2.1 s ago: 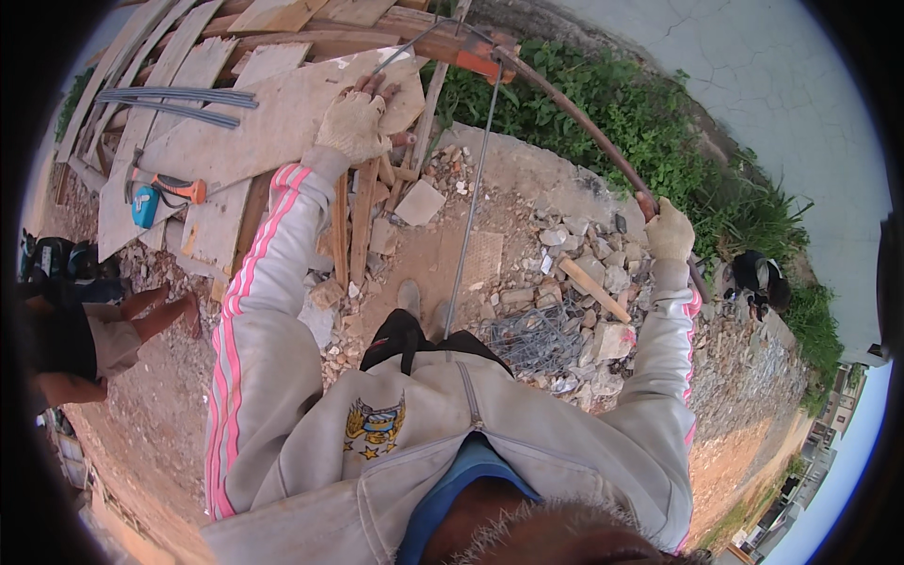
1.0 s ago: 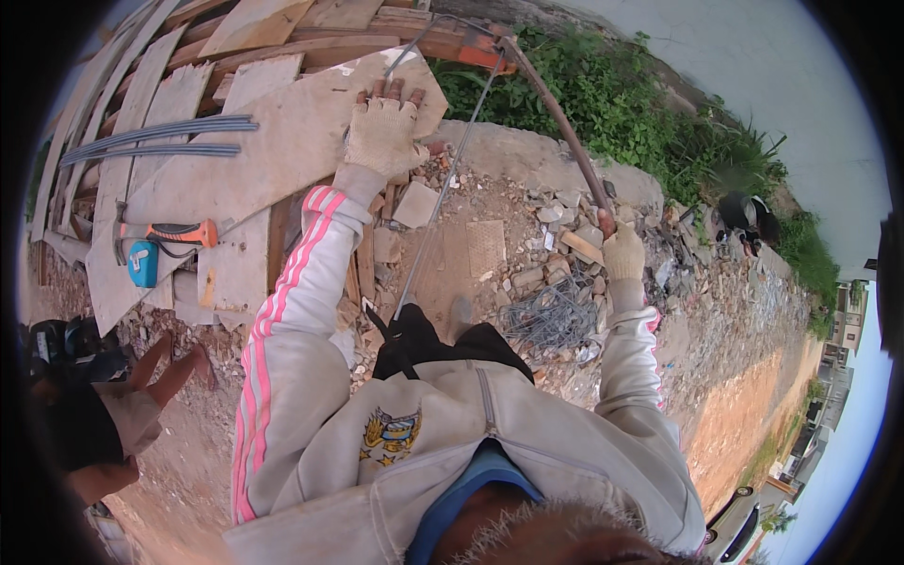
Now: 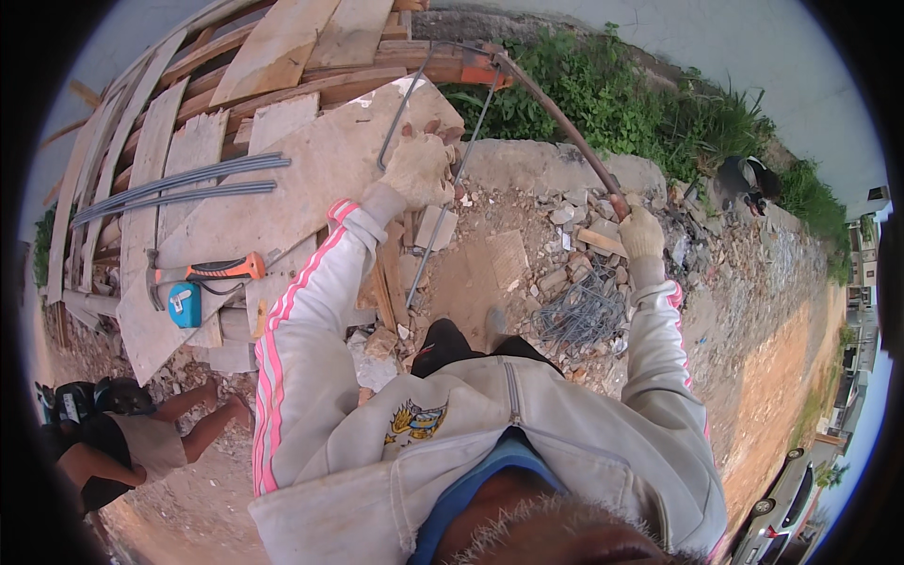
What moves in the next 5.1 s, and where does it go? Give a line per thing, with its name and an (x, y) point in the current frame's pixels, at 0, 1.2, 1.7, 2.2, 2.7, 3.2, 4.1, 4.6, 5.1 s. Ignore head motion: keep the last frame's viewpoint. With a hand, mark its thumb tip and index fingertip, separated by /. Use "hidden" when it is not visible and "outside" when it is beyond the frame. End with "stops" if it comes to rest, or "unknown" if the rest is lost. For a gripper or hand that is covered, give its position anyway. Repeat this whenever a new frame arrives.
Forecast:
rusty metal bending bar: (579, 141) (573, 146) (564, 139) (566, 151) (566, 148) (499, 150) (568, 85) (561, 50) (501, 35)
bent steel rebar rod: (490, 54) (487, 57) (493, 57) (503, 58) (498, 51) (497, 56) outside outside (399, 20)
left hand: (453, 196)/(448, 165) (443, 185)/(428, 161) (439, 193)/(430, 163) (434, 190)/(437, 152) (442, 196)/(443, 163) (399, 124)/(383, 113) (401, 42)/(401, 42) (426, 65)/(426, 70) (405, 80)/(397, 95)
right hand: (627, 208)/(629, 211) (611, 209)/(621, 221) (597, 201)/(608, 213) (591, 200)/(601, 205) (596, 206)/(611, 212) (498, 193)/(506, 203) (526, 144)/(519, 150) (572, 101)/(582, 112) (529, 70)/(536, 73)

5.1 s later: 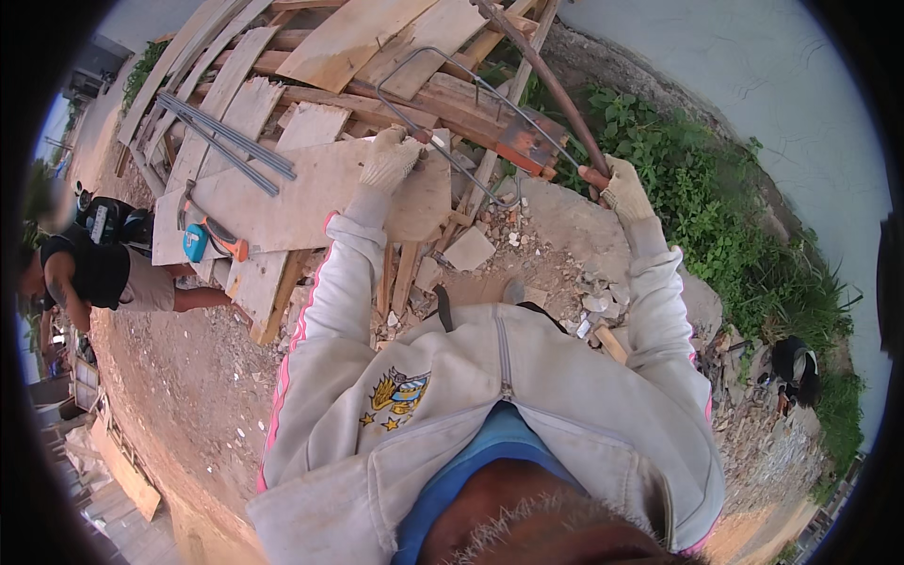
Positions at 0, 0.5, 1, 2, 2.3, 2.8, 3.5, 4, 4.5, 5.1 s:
rusty metal bending bar: (571, 113) (554, 105) (550, 101) (651, 200) (655, 185) (658, 169) (653, 165) (650, 174) (636, 237) (646, 244)
bent steel rebar rod: (449, 59) (434, 52) (437, 60) (482, 90) (481, 94) (483, 95) (487, 95) (493, 97) (495, 97) (487, 83)
left hand: (429, 133)/(421, 143) (446, 100)/(423, 80) (464, 97)/(429, 59) (462, 88)/(426, 52) (461, 87)/(424, 51) (457, 88)/(424, 53) (469, 86)/(427, 51) (465, 90)/(427, 57) (472, 82)/(433, 48) (467, 83)/(434, 45)
right hand: (580, 170)/(592, 174) (564, 161)/(571, 167) (565, 161)/(577, 171) (695, 241)/(708, 246) (717, 208)/(717, 203) (713, 174)/(714, 170) (711, 172)/(709, 166) (709, 190)/(708, 182) (671, 294)/(674, 287) (660, 293)/(666, 293)

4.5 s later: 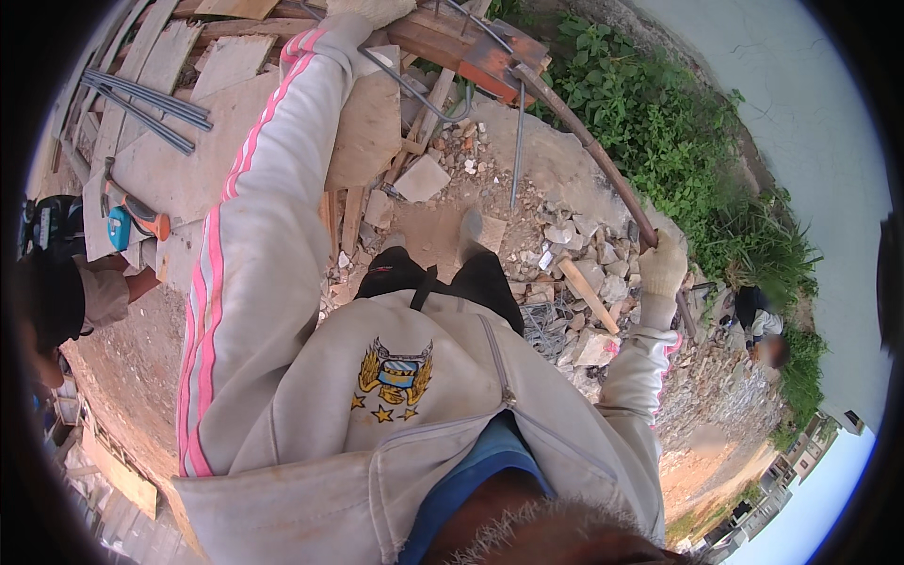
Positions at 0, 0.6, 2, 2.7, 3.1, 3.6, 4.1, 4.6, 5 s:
rusty metal bending bar: (616, 178) (626, 186) (602, 198) (591, 238) (587, 256) (565, 253) (547, 269) (520, 299) (535, 240)
bent steel rebar rod: (460, 11) outside outside outside outside outside outside outside outside
left hand: outside outside outside (437, 4)/outside (441, 85)/(443, 73) (442, 104)/(449, 91) (464, 112)/(466, 103) (450, 90)/(453, 87) (450, 107)/(446, 99)
right hand: (653, 244)/(655, 237) (639, 241)/(646, 241) (613, 274)/(631, 287) (591, 370)/(598, 388) (578, 374)/(583, 392) (532, 380)/(538, 400) (506, 386)/(511, 407) (488, 393)/(497, 412) (511, 346)/(528, 360)

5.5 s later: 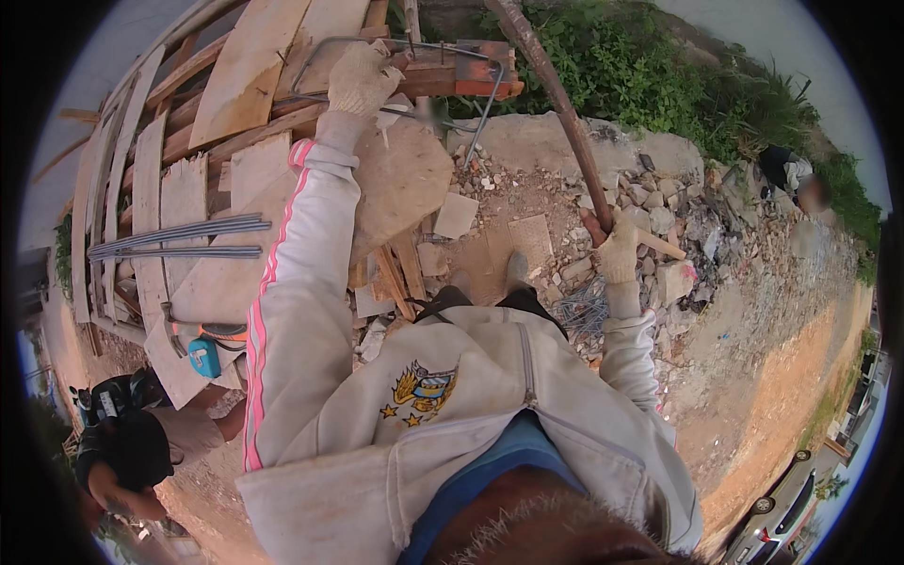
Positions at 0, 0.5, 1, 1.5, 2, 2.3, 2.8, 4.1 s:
rusty metal bending bar: (579, 141) (491, 113) (540, 83) (538, 50) (503, 37) (487, 45) (489, 48) (585, 77)
bent steel rebar rod: (346, 38) (348, 35) outside (301, 106) (370, 175) (369, 180) (369, 174) (365, 182)
left hand: (401, 63)/(384, 56) (313, 58)/(302, 52) (282, 15)/(277, 16) (279, 172)/(268, 166) (379, 250)/(361, 251) (374, 248)/(358, 248) (388, 212)/(343, 221) (465, 157)/(415, 109)
right hand: (580, 212)/(591, 220) (465, 132)/(470, 150) (504, 101)/(505, 118) (514, 75)/(519, 88) (502, 60)/(506, 64) (498, 67)/(493, 69) (491, 70)/(489, 71) (642, 104)/(646, 107)

